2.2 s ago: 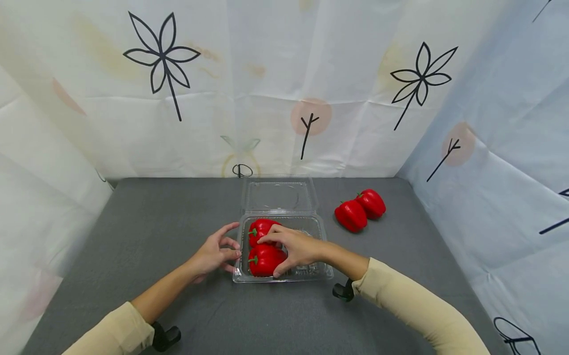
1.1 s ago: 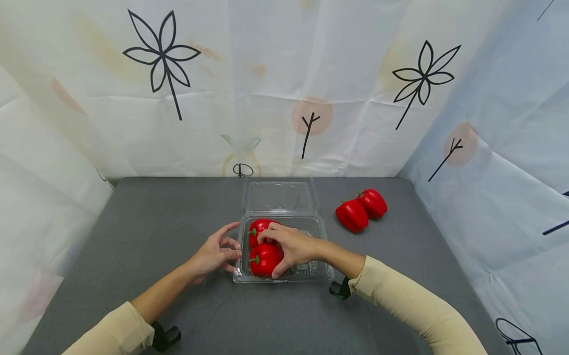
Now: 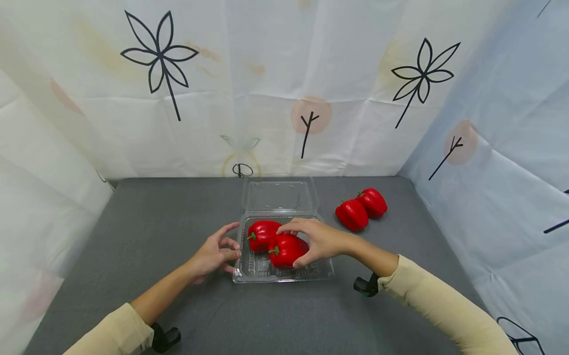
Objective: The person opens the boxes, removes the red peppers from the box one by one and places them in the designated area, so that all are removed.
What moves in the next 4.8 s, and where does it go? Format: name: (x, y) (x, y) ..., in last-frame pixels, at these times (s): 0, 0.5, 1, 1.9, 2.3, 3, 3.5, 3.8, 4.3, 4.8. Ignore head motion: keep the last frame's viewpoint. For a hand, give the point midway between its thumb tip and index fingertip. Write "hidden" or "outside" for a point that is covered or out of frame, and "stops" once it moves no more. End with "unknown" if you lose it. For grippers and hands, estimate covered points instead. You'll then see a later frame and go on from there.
red bell pepper: (288, 250) (317, 238) (346, 231) (392, 228) stops
right hand: (283, 250) (315, 236) (346, 231) (394, 227) (394, 230) (392, 228) (387, 221) (371, 209) (322, 217) (294, 225)

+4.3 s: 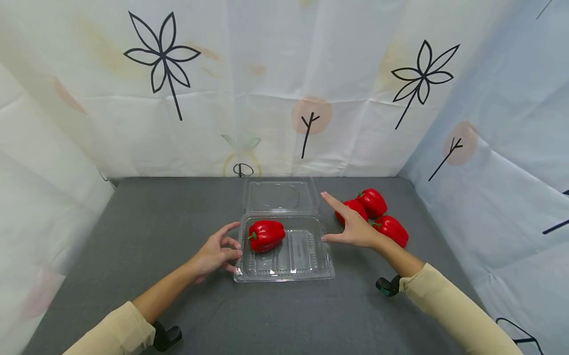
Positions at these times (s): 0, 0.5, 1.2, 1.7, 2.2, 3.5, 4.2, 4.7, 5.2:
red bell pepper: (267, 236) (267, 236) (267, 236) (266, 237) (265, 243) (278, 246) (311, 243) (337, 237) (360, 241)
right hand: (322, 217) (294, 225) (271, 235) (264, 237) (263, 240) (276, 243) (311, 242) (340, 237) (363, 242)

